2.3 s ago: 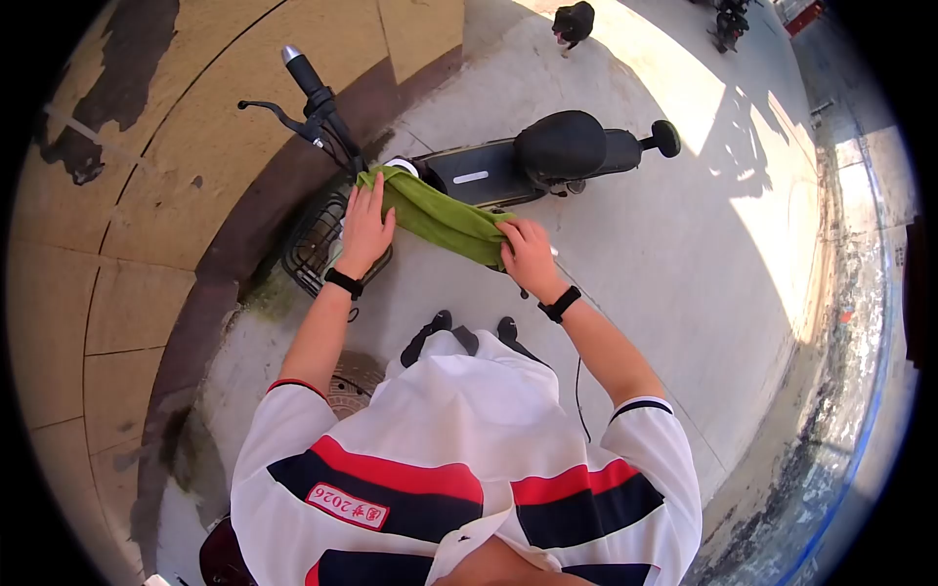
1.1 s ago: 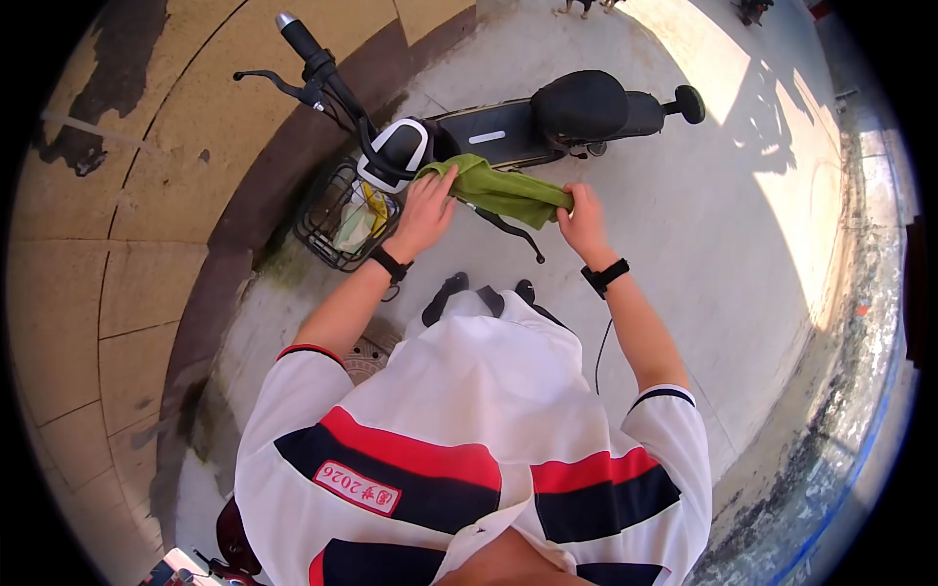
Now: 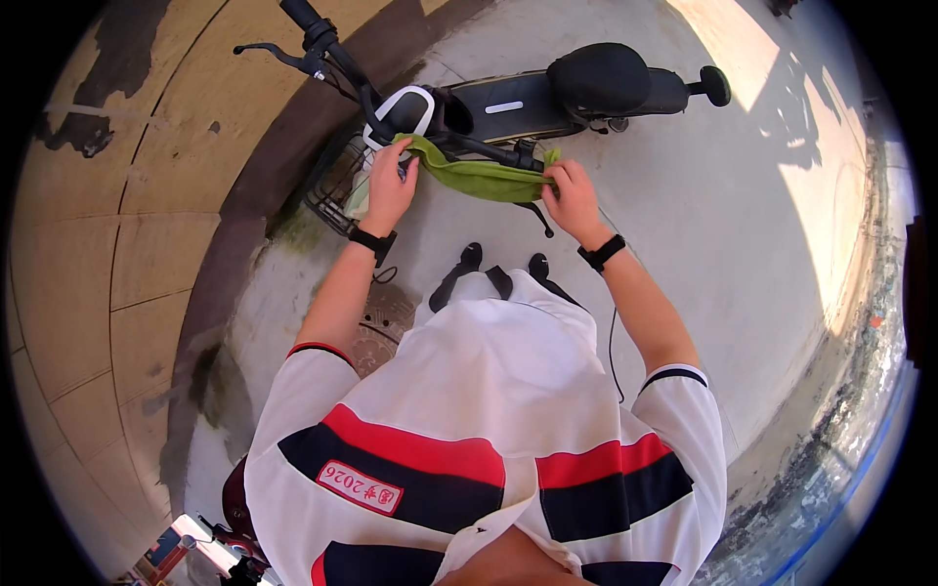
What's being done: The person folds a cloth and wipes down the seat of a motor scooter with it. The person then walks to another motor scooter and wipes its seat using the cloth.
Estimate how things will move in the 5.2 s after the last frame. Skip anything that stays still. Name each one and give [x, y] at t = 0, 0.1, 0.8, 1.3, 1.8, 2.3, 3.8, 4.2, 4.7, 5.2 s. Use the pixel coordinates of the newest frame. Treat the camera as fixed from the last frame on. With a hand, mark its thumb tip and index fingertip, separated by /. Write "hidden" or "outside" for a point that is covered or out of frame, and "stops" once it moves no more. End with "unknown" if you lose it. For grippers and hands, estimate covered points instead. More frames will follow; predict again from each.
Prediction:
green cloth: [478, 177] [494, 181] [531, 183] [526, 191] [509, 189] [531, 187] [499, 150] [437, 142] [410, 112] [386, 103]
left hand: [416, 159]/[410, 140] [434, 162]/[433, 138] [497, 171]/[512, 153] [475, 188]/[484, 179] [477, 185]/[489, 155] [506, 171]/[520, 150] [457, 144]/[433, 98] [392, 142]/[363, 110] [380, 100]/[344, 64] [367, 107]/[343, 65]
right hand: [547, 187]/[547, 176] [562, 190]/[565, 180] [594, 193]/[596, 186] [588, 181]/[590, 173] [529, 180]/[536, 152] [558, 190]/[571, 165] [568, 168]/[574, 164] [509, 158]/[508, 142] [482, 159]/[476, 133] [460, 152]/[448, 131]

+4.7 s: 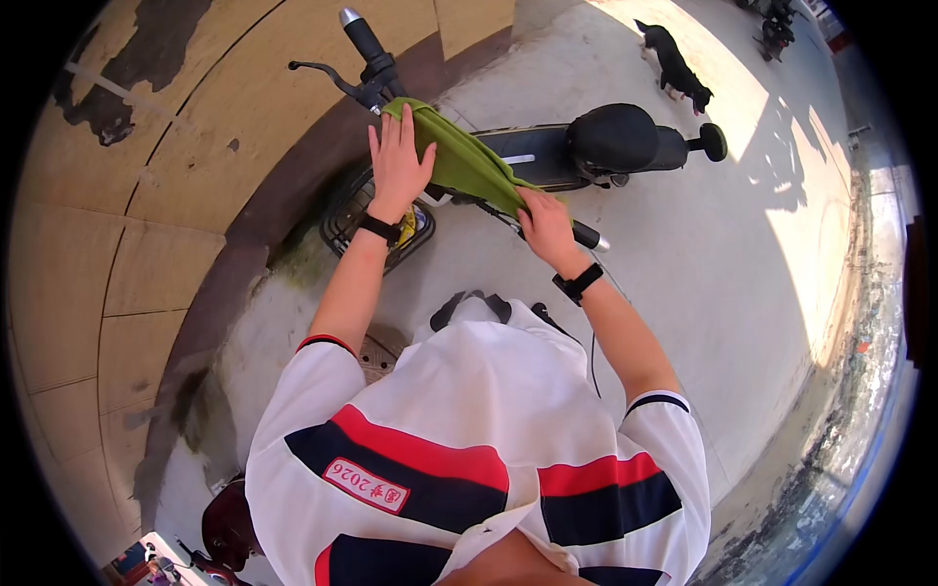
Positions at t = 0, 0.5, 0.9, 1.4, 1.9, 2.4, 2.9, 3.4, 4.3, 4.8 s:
green cloth: [462, 161] [439, 148] [445, 153] [522, 211] [570, 234] [619, 258] [621, 238] [618, 213] [709, 192] [680, 158]
left hand: [433, 145]/[405, 104] [419, 149]/[403, 103] [422, 136]/[408, 94] [482, 204]/[483, 173] [545, 241]/[547, 206] [590, 256]/[592, 221] [598, 232]/[590, 193] [589, 206]/[575, 176] [682, 169]/[679, 165] [640, 138]/[635, 136]
right hand: [523, 212]/[520, 187] [502, 204]/[493, 183] [522, 215]/[515, 200] [584, 253]/[581, 241] [615, 275]/[616, 265] [660, 298]/[666, 282] [661, 266]/[663, 258] [657, 220]/[665, 210] [728, 207]/[734, 204] [715, 178]/[715, 167]

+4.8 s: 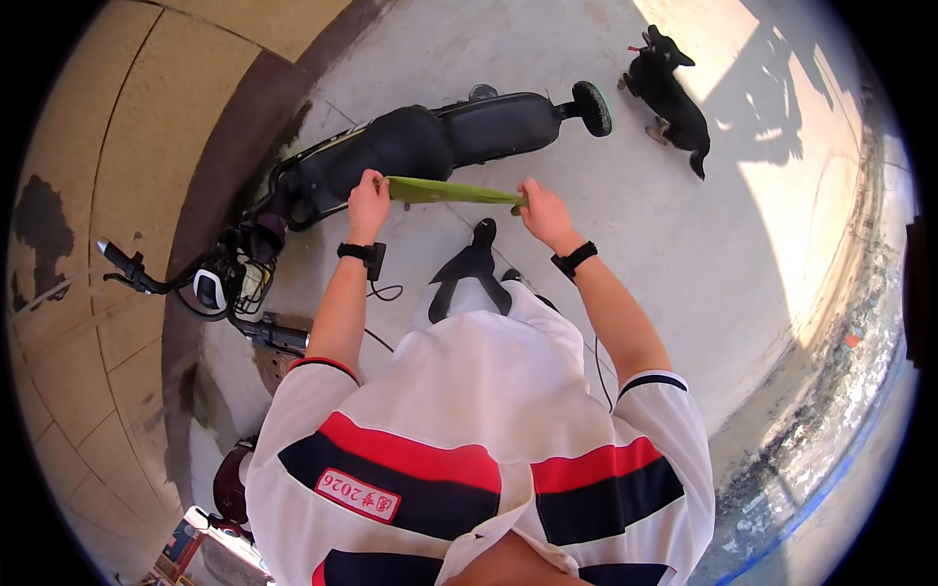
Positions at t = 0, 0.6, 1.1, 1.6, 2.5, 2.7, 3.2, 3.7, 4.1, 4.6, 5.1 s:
green cloth: [450, 192] [468, 159] [541, 113] [565, 120] [574, 133] [575, 127] [570, 110] [569, 119] [541, 142] [461, 155] [511, 136]
left hand: [385, 180]/[378, 180] [409, 147]/[404, 146] [484, 119]/[477, 117] [510, 121]/[502, 121] [513, 127]/[506, 126] [518, 129]/[510, 128] [524, 138]/[517, 138] [522, 139]/[515, 138] [478, 156]/[470, 159] [402, 172]/[390, 169] [476, 151]/[457, 125]
right hand: [523, 205]/[522, 189] [541, 157]/[539, 151] [604, 122]/[599, 113] [615, 124]/[618, 112] [625, 133]/[624, 129] [627, 117]/[626, 112] [590, 86]/[586, 78] [614, 124]/[612, 117] [601, 124]/[600, 122] [533, 130]/[531, 125] [572, 126]/[571, 121]

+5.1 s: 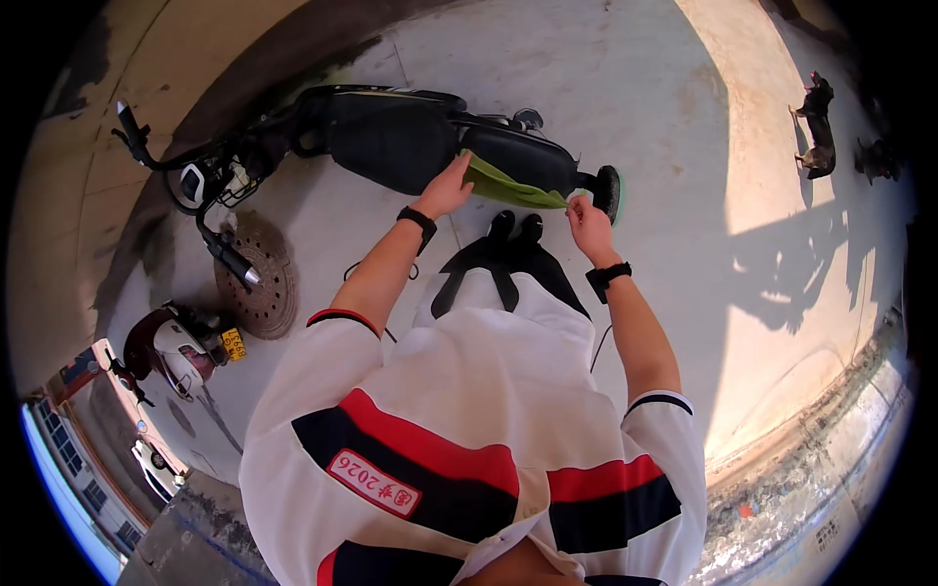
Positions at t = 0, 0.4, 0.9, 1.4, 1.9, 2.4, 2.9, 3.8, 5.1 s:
green cloth: [509, 188] [463, 170] [387, 175] [391, 154] [394, 150] [393, 149] [400, 151] [438, 166] [414, 172]
left hand: [470, 184]/[467, 150] [413, 188]/[401, 164] [326, 179]/[326, 179] [358, 164]/[342, 126] [354, 160]/[346, 126] [351, 161]/[345, 127] [362, 168]/[355, 133] [418, 174]/[436, 152] [382, 149]/[384, 141]
right hand: [571, 209]/[573, 203] [538, 196]/[541, 191] [443, 152]/[446, 137] [423, 172]/[438, 115] [428, 168]/[444, 111] [425, 166]/[442, 112] [441, 175]/[451, 134] [493, 166]/[501, 160] [479, 188]/[482, 181]

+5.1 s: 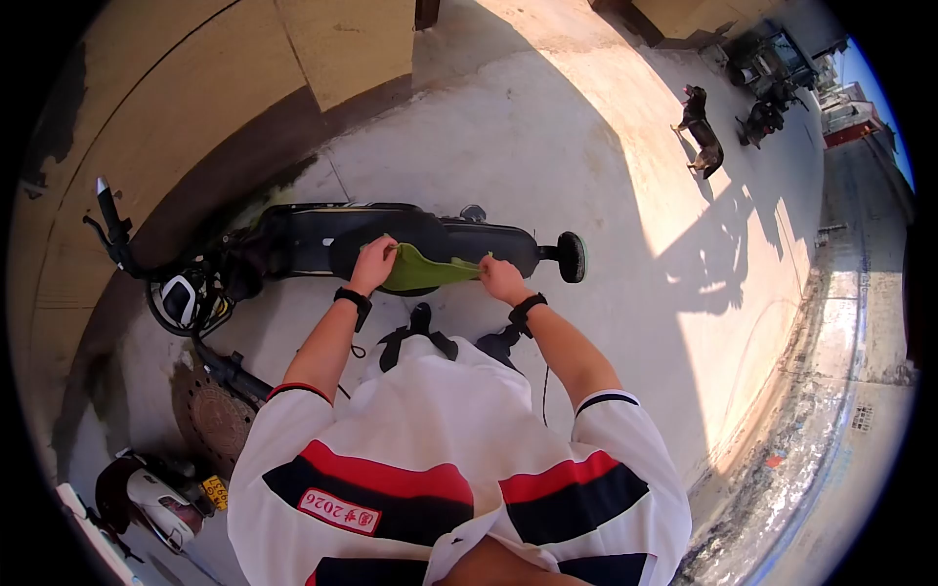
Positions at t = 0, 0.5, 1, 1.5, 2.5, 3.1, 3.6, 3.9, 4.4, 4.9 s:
green cloth: [425, 270] [465, 266] [414, 261] [371, 261] [384, 324] [284, 406] [256, 422] [258, 413] [217, 395] [210, 373]
left hand: [394, 251]/[394, 244] [424, 255]/[429, 238] [356, 256]/[357, 249] [313, 290]/[311, 288] [334, 359]/[327, 361] [253, 444]/[247, 443] [233, 432]/[229, 429] [224, 418]/[221, 415] [185, 412]/[182, 408] [180, 381]/[161, 374]
right hand: [483, 273]/[483, 267] [533, 276]/[538, 271] [472, 245]/[475, 238] [400, 244]/[397, 221] [428, 274]/[425, 268] [306, 360]/[299, 350] [259, 402]/[240, 378] [264, 394]/[258, 380] [231, 376]/[218, 353] [230, 367]/[218, 334]

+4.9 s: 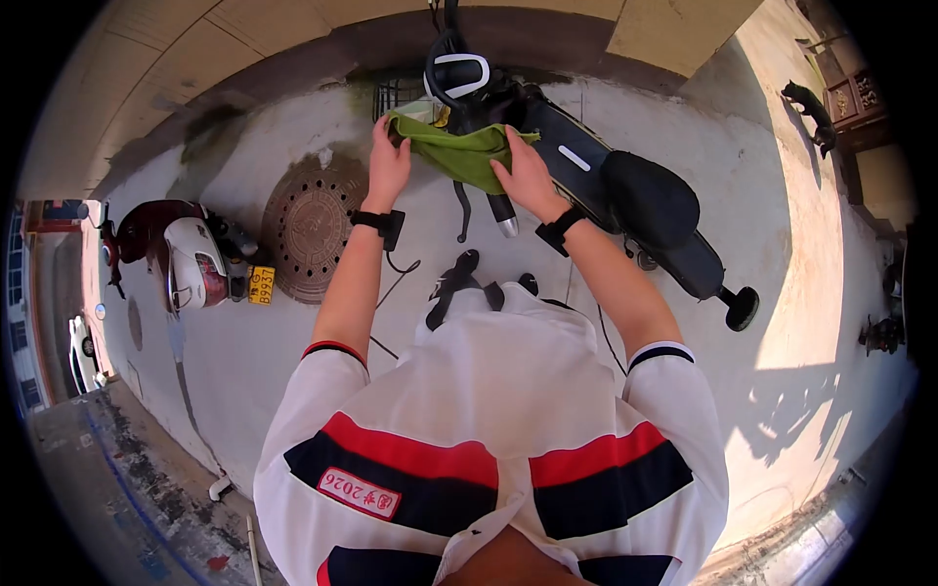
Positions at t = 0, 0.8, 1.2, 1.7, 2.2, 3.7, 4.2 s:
green cloth: [459, 152] [465, 148] [472, 154] [486, 181] [486, 210] [479, 178] [481, 189]
left hand: [406, 137]/[387, 114] [464, 118]/[478, 108] [465, 139]/[483, 129] [467, 151]/[487, 131] [455, 189]/[471, 172] [460, 183]/[487, 163] [460, 188]/[480, 163]
right hand: [494, 163]/[510, 128] [475, 162]/[490, 140] [480, 163]/[488, 141] [504, 215]/[511, 199] [527, 230]/[533, 220] [484, 194]/[506, 180] [491, 209]/[508, 183]

